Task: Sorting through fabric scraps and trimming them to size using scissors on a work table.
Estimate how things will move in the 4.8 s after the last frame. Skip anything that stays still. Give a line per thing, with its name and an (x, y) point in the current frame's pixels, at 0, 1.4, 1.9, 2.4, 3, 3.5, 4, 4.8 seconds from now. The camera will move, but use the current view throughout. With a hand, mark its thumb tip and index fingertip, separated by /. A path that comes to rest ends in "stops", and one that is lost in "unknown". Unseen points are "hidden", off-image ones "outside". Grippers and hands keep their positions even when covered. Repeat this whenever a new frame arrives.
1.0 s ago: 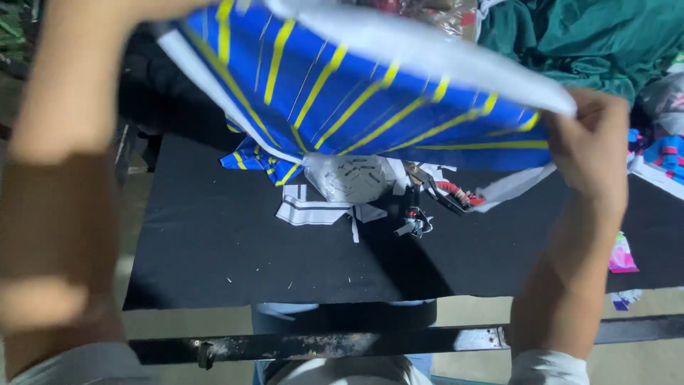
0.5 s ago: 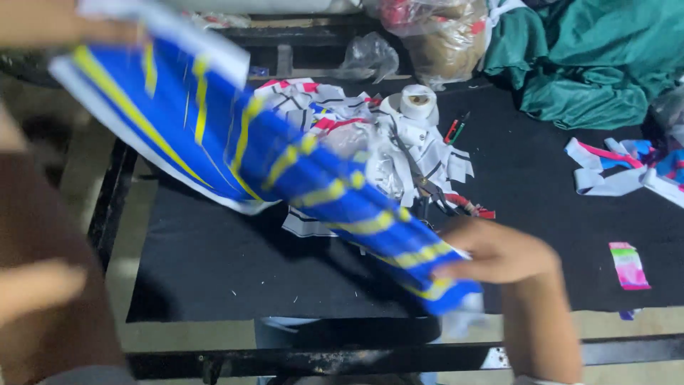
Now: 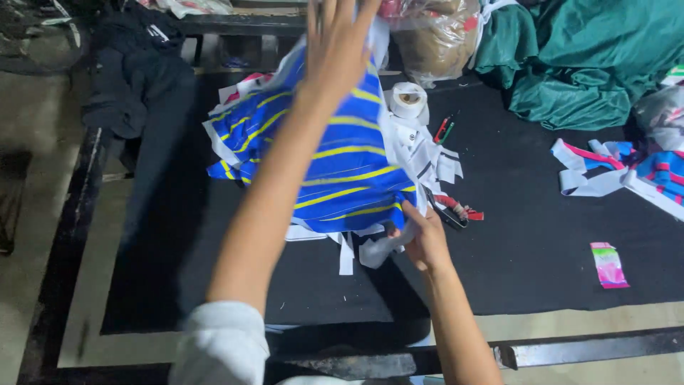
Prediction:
blue fabric piece with yellow stripes and white edge: (331, 155) (305, 159) (298, 173) (300, 176) (301, 177) (298, 176) (302, 177) (323, 43)
left hand: (370, 60)/(377, 4) (195, 172)/(177, 176) (310, 189)/(279, 173) (357, 209)/(342, 213) (353, 204)/(364, 202) (347, 200)/(360, 203) (263, 194)/(278, 179) (195, 57)/(195, 31)
right hand: (402, 199)/(399, 206) (402, 210)/(398, 217) (410, 210)/(405, 215) (415, 209)/(399, 219) (413, 228)/(393, 236) (373, 270)/(363, 286) (427, 265)/(416, 255) (514, 55)/(480, 29)

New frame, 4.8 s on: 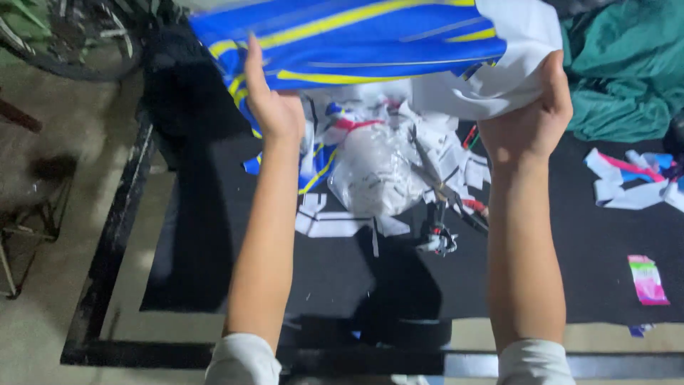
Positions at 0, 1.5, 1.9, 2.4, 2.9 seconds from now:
blue fabric piece with yellow stripes and white edge: (369, 43) (324, 167) (314, 169) (304, 159) (312, 162)
left hand: (254, 54)/(254, 33) (309, 208)/(318, 199) (319, 208)/(329, 201) (327, 206)/(335, 200) (322, 213)/(339, 203)
right hand: (551, 54)/(518, 31) (438, 217)/(426, 223) (392, 190)/(410, 164) (346, 175)/(361, 143) (440, 216)/(466, 202)

